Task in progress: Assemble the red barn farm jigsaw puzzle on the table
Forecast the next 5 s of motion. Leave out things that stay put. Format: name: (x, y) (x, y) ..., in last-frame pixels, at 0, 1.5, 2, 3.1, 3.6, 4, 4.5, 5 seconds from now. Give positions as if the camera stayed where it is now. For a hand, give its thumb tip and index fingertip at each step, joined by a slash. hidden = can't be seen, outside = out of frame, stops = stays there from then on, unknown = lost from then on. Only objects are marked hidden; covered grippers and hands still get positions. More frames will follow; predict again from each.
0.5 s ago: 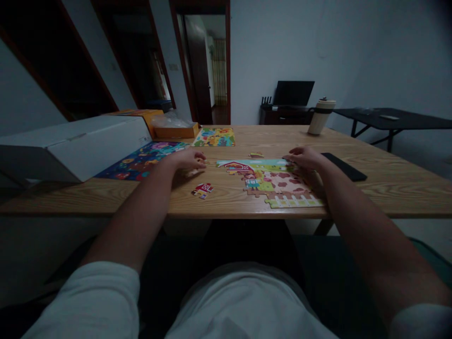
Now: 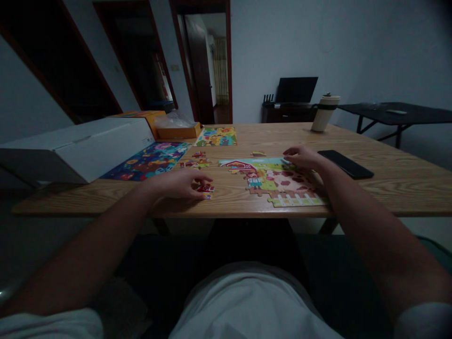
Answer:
red barn roof puzzle piece: (205, 189) (221, 168) (223, 167) stops
barn window puzzle piece: (188, 164) hidden hidden (190, 164) (189, 164) (191, 161) (220, 168) (224, 176)
left hand: (206, 199)/(211, 185) (226, 175)/(226, 168) (228, 171)/(226, 168) (194, 167)/(192, 163) (193, 169)/(190, 162) (195, 167)/(193, 157) (223, 169)/(224, 162) (226, 179)/(224, 174)

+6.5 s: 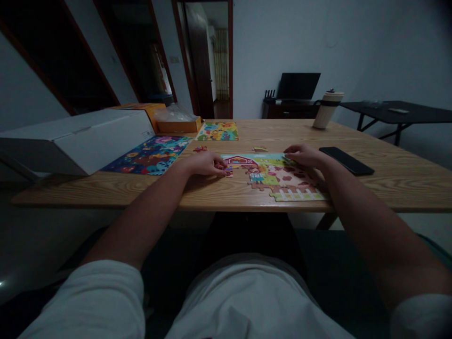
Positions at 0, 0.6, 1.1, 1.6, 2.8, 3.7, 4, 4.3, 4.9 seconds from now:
red barn door puzzle piece: (201, 149) (201, 149) (201, 149) (201, 149) (238, 169) (239, 170) (240, 170) (240, 171) hidden
left hand: (230, 175)/(226, 171) (225, 177)/(227, 172) (193, 164)/(191, 159) (206, 154)/(205, 149) (239, 176)/(242, 173) (240, 176)/(242, 175) (241, 177)/(248, 177) (239, 175)/(244, 169) (246, 178)/(254, 166)
right hand: (287, 156)/(284, 157) (287, 157)/(284, 157) (288, 153)/(286, 153) (286, 156)/(284, 155) (287, 156)/(283, 156) (286, 156)/(283, 157) (286, 155)/(284, 156) (295, 144)/(293, 143) (305, 146)/(304, 141)

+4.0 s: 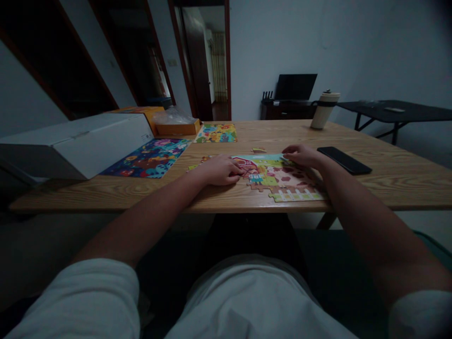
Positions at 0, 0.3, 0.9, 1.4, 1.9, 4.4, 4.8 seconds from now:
yellow-green edge puzzle piece: (192, 169) (192, 169) (192, 169) (192, 169) (240, 150) hidden (226, 180)
pink and green puzzle piece: hidden (290, 153) (290, 153) (289, 151) hidden (312, 163) (312, 163)
left hand: (240, 178)/(247, 178) (238, 176)/(243, 170) (245, 179)/(252, 167) (247, 177)/(253, 168) (239, 156)/(242, 147) unknown
right hand: (285, 156)/(282, 156) (293, 145)/(291, 144) (303, 146)/(302, 141) (290, 155)/(293, 144) (246, 150)/(244, 142) (253, 174)/(253, 169) (253, 174)/(253, 169)

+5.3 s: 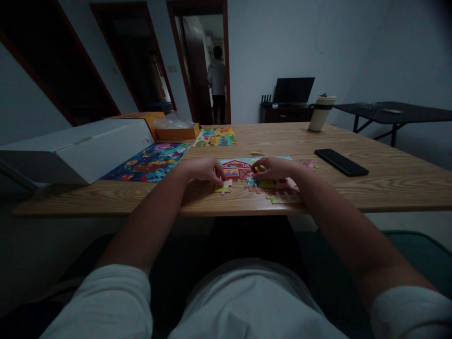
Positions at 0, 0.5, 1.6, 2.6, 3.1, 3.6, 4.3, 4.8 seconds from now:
pink pig corner puzzle piece: (202, 163) (202, 163) (202, 163) (202, 163) (202, 163) (202, 165) (203, 168) (224, 190)
left hand: (224, 187)/(223, 182) (225, 191)/(224, 189) (262, 195)/(264, 178) (209, 143)/(212, 146) (207, 146)/(208, 147) (203, 170)/(203, 166) (205, 174)/(204, 167) (222, 197)/(228, 193)
right hand: (251, 177)/(252, 171) (252, 177)/(252, 172) (309, 159)/(307, 154) (298, 164)/(300, 160) (299, 161)/(302, 162) (301, 157)/(301, 157) (299, 159)/(300, 160) (300, 160)/(300, 161)

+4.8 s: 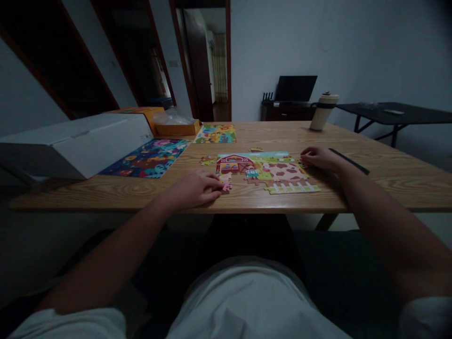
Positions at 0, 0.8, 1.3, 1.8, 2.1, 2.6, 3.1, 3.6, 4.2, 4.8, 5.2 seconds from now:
pink and green puzzle piece: (304, 161) (299, 153) (244, 184) (246, 188) (243, 189) stops
green puzzle piece: (208, 161) (208, 161) (208, 161) (208, 161) (208, 161) (207, 160) (213, 156) (235, 173) (240, 180) stops
left hand: (222, 194)/(228, 191) (220, 174)/(224, 166) (222, 163)/(222, 165) (225, 167)/(225, 165) (209, 156)/(209, 157) (211, 165)/(212, 161) (217, 166)/(223, 150) (236, 182)/(245, 176) (232, 181)/(233, 182) (232, 182)/(230, 183) (237, 180)/(238, 177)
right hand: (301, 159)/(301, 160) (297, 148)/(297, 151) (246, 187)/(250, 188) (243, 192)/(244, 191) (238, 193)/(242, 193) (238, 194)/(242, 195) (264, 151)/(261, 151) (249, 175)/(245, 171) (245, 179)/(240, 177) (245, 180)/(242, 178) (252, 160)/(251, 159)

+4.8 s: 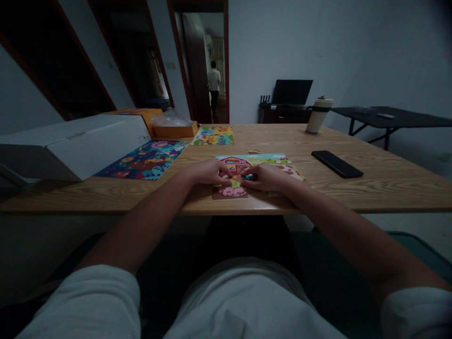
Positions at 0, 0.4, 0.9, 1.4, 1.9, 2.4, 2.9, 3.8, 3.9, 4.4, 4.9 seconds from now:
farm jigsaw puzzle assembly: (257, 174) (257, 174) (256, 174) (258, 169) (257, 165) (254, 166) (254, 166) (253, 163) (254, 162) (261, 158) (263, 153)
pink and green puzzle piece: (239, 192) (239, 192) (240, 195) (241, 186) (238, 180) hidden hidden hidden hidden hidden hidden
yellowish edge puzzle piece: (254, 152) (254, 152) (251, 153) (253, 140) (251, 172) (253, 176) (253, 180) hidden hidden hidden hidden
left hand: (230, 184)/(227, 184) (234, 182)/(235, 178) (249, 187)/(252, 170) (249, 181)/(252, 165) (241, 166)/(244, 163) (247, 179)/(248, 172) (246, 179)/(249, 163) (234, 163)/(234, 156) (238, 166)/(236, 160) (243, 164)/(238, 167) (241, 171)/(233, 174)
right hand: (242, 182)/(239, 180) (249, 162)/(248, 160) (248, 154)/(256, 154) (248, 138)/(251, 137) (249, 175)/(249, 175) (259, 177)/(261, 174) (257, 177)/(266, 173) (253, 169)/(258, 156) (258, 165)/(265, 152) (250, 176)/(249, 170) (257, 174)/(264, 177)

